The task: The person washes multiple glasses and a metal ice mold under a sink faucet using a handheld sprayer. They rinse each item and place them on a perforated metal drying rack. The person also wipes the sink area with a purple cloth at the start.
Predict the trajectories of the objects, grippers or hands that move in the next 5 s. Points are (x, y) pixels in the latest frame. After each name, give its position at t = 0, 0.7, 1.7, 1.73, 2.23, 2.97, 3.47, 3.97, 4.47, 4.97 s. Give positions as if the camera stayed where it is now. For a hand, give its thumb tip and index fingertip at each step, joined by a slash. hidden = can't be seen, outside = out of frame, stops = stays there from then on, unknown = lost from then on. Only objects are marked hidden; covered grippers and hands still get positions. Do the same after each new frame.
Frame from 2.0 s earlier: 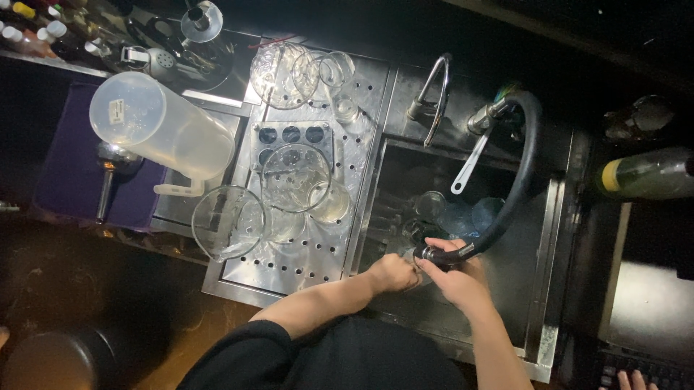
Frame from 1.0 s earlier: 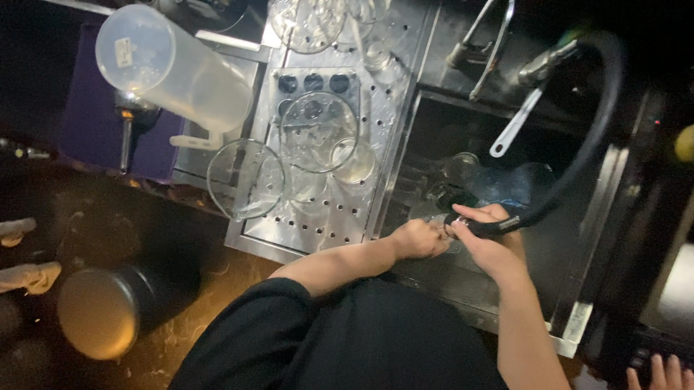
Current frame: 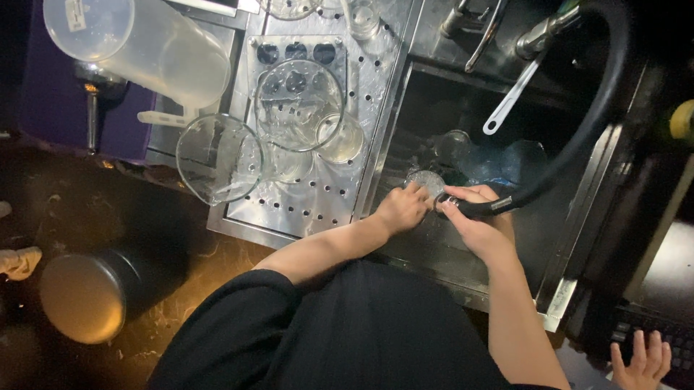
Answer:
black sprayer hose: (594, 125) (590, 121) (623, 134) (623, 136) (628, 125) (572, 119) (576, 110) (575, 110) (585, 98) (577, 97)
tall glass carafe: (425, 190) (420, 196) (494, 237) (496, 236) (498, 244) (392, 104) (379, 145) (365, 192) (349, 243) (179, 266)
left hand: (427, 209)/(419, 209) (428, 196)/(419, 200) (428, 172)/(431, 188) (427, 171)/(430, 187) (413, 169)/(415, 191) (449, 144)/(418, 158) (377, 51)/(384, 56) (364, 58)/(375, 55) (341, 272)/(345, 266) (189, 292)/(195, 309)
right hand: (446, 202)/(448, 189) (452, 184)/(461, 174) (502, 209)/(506, 178) (501, 201)/(504, 178) (473, 207)/(494, 207) (440, 178)/(446, 175) (442, 176)/(444, 178) (443, 176)/(445, 175) (447, 178)/(451, 175) (442, 174)/(447, 162)

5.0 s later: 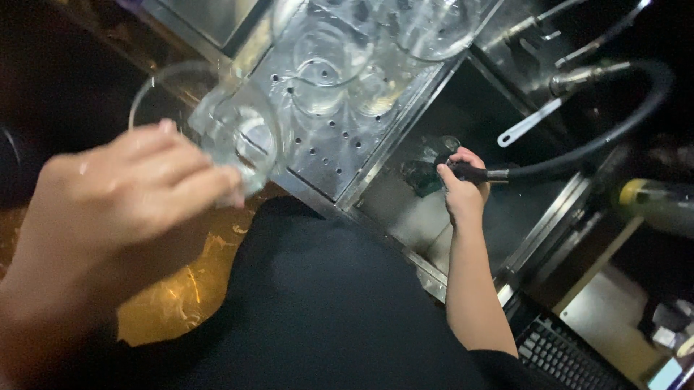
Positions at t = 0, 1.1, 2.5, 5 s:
tall glass carafe: (222, 135) (216, 22) (196, 19) hidden
tall glass carafe: (407, 46) (407, 46) (407, 46) outside
left hand: (220, 171)/(221, 194) (307, 126)/(316, 54) (291, 68)/(270, 56) unknown
right hand: (443, 169)/(454, 160) (430, 163)/(462, 137) (353, 120)/(391, 74) (244, 47)/outside

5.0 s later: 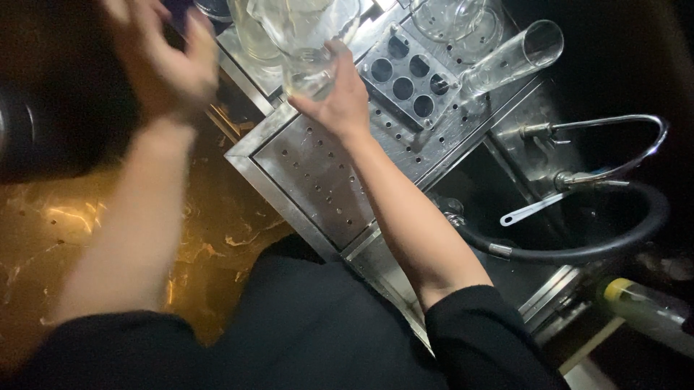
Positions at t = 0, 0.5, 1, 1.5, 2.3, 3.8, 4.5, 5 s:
black sprayer hose: (613, 247) (613, 247) (599, 256) (613, 281) (607, 281) (588, 269) (596, 269) (595, 267)
right hand: (288, 99)/(329, 44) (364, 206)/(375, 180) (482, 260)/(504, 260) (455, 287)/(456, 293) (403, 264)/(407, 255) (449, 250)/(457, 250) stops

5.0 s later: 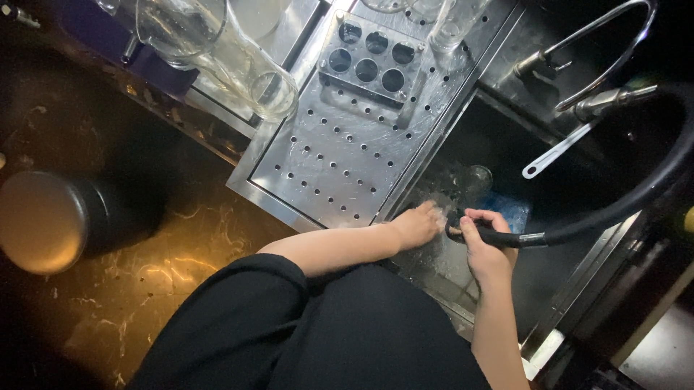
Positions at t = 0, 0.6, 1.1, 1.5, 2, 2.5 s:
black sprayer hose: (648, 190) (651, 188) (648, 192) (633, 202) (633, 202) (687, 195)
tall glass carafe: (436, 220) (438, 219) (437, 214) (435, 215) (448, 227) (434, 206)
left hand: (437, 228)/(432, 226) (433, 233)/(425, 233) (436, 229)/(426, 232) (430, 234)/(422, 236) (440, 242)/(436, 242) (444, 211)/(438, 214)
right hand: (464, 217)/(472, 215) (466, 218)/(474, 215) (461, 237)/(491, 216) (538, 215)/(534, 211) (650, 126)/(643, 136) (656, 275)/(598, 247)

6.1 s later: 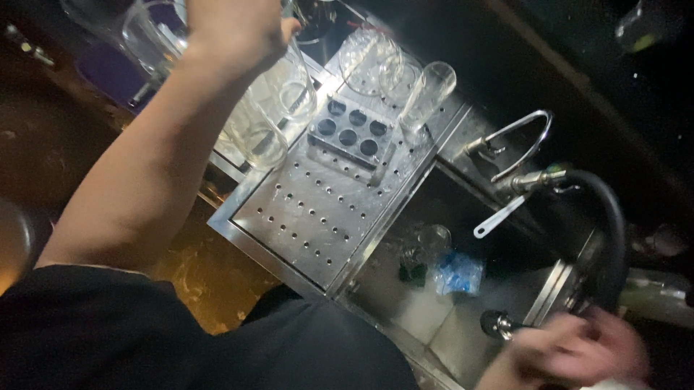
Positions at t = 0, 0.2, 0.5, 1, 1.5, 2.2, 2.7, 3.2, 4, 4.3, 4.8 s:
black sprayer hose: (615, 265) (581, 255) stops
clear shot glass: hidden hidden hidden hidden hidden hidden (415, 271) (422, 272) (414, 273) (404, 266) (408, 233)
right hand: (565, 320)/(583, 321) (614, 332)/(654, 342) (552, 320)/(512, 277) (557, 200)/(560, 201) (465, 278)/(472, 269) (411, 297)/(429, 275) (405, 294)/(413, 289) (414, 301)/(422, 276) (407, 279)/(405, 279) (388, 300)/(386, 299) (374, 288)/(384, 275)

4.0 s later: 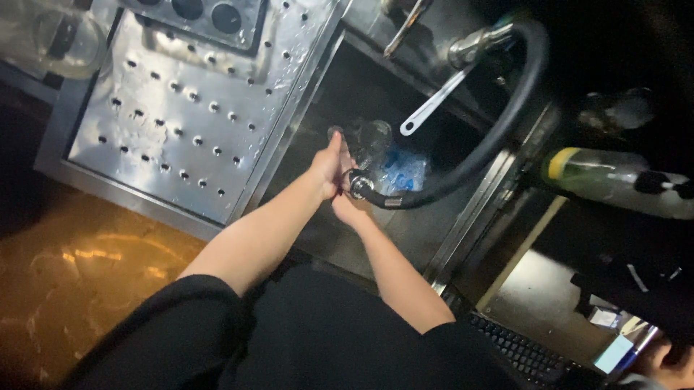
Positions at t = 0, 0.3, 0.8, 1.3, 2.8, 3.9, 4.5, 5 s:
clear shot glass: (346, 173) (335, 166) (317, 132) (304, 102) outside outside hidden hidden
clear shot glass: hidden hidden hidden hidden (334, 172) (335, 175) (316, 153) (286, 133)
left hand: (338, 131)/(351, 146) (336, 137)/(335, 154) (318, 144)/(321, 121) (307, 118)/(291, 95) (295, 21)/(296, 43) (321, 161)/(331, 174) (333, 161)/(323, 153) (305, 153)/(292, 117)
right hand: (333, 183)/(334, 182) (333, 200)/(333, 198) (309, 193)/(321, 176) (306, 175)/(331, 151) (330, 180)/(350, 162) (324, 181)/(320, 183) (335, 162)/(343, 155) (336, 177)/(343, 178)

